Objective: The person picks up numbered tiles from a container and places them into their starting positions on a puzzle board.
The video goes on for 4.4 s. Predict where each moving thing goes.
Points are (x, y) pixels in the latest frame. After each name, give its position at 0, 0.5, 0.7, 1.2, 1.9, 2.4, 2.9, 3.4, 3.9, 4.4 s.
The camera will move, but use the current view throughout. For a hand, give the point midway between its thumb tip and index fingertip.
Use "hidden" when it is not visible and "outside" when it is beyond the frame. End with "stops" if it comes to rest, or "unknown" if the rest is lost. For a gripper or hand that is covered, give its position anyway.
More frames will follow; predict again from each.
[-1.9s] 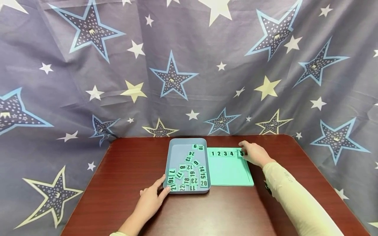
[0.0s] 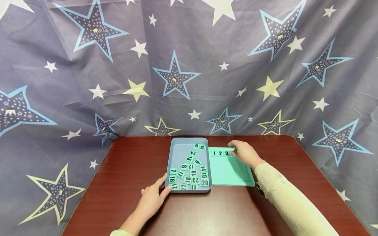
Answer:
green number 6 tile: (197, 162) (197, 162) (197, 162) (198, 161) (210, 151) (216, 160) stops
right hand: (224, 149) (198, 155) (191, 159) (192, 153) (201, 149) (210, 157) (210, 156) (210, 157) (210, 155) (172, 164)

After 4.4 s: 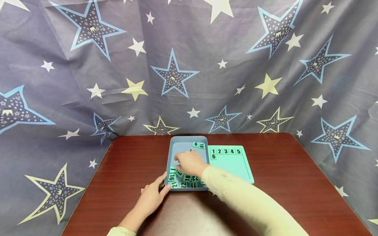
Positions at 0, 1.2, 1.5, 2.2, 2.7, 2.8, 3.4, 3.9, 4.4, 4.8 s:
green number 7 tile: (172, 170) (173, 165) (191, 155) (220, 157) stops
right hand: (171, 163) (168, 161) (187, 152) (216, 154) (218, 154) (218, 154) (218, 154) (218, 155) (184, 160) (176, 161)

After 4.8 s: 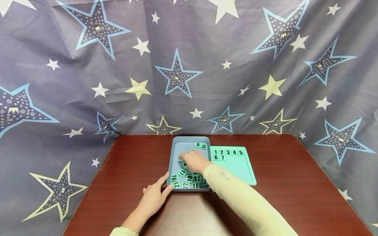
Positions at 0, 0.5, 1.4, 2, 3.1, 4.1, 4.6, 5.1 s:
green number 8 tile: (185, 165) (185, 164) (231, 152) (230, 158) stops
right hand: (179, 161) (179, 161) (223, 150) (225, 155) (224, 155) (191, 144) (189, 147) (193, 156)

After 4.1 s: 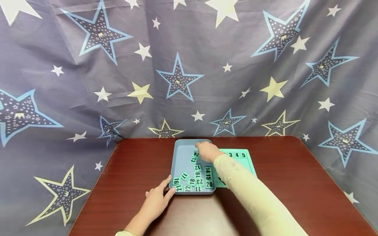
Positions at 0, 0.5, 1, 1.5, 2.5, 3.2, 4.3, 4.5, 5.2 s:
green number 9 tile: hidden hidden hidden (201, 158) (202, 163) (215, 155) (239, 162) stops
right hand: (193, 147) (191, 149) (195, 159) (193, 161) (196, 159) (212, 152) (235, 159) stops

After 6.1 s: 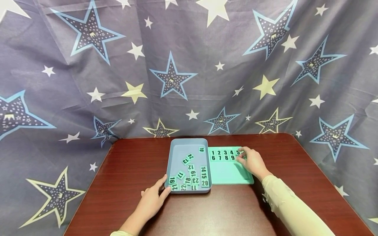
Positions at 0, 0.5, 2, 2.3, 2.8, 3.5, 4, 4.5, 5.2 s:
green number 10 tile: (201, 149) (201, 150) (199, 160) (213, 154) (243, 157) (240, 158) stops
right hand: (231, 153) (195, 149) (194, 158) (209, 150) (238, 153) (237, 154) (237, 155) (237, 153) (192, 166)

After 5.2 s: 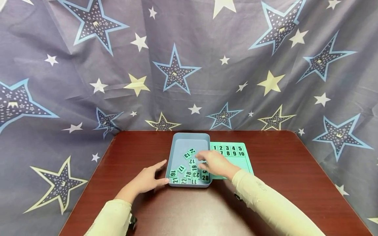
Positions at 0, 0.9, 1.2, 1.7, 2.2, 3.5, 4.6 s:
green number 11 tile: (194, 182) (193, 181) (192, 181) (191, 173) (189, 177) (216, 159) hidden
right hand: (193, 161) (189, 178) (186, 179) (184, 173) (183, 176) (210, 155) (197, 149)

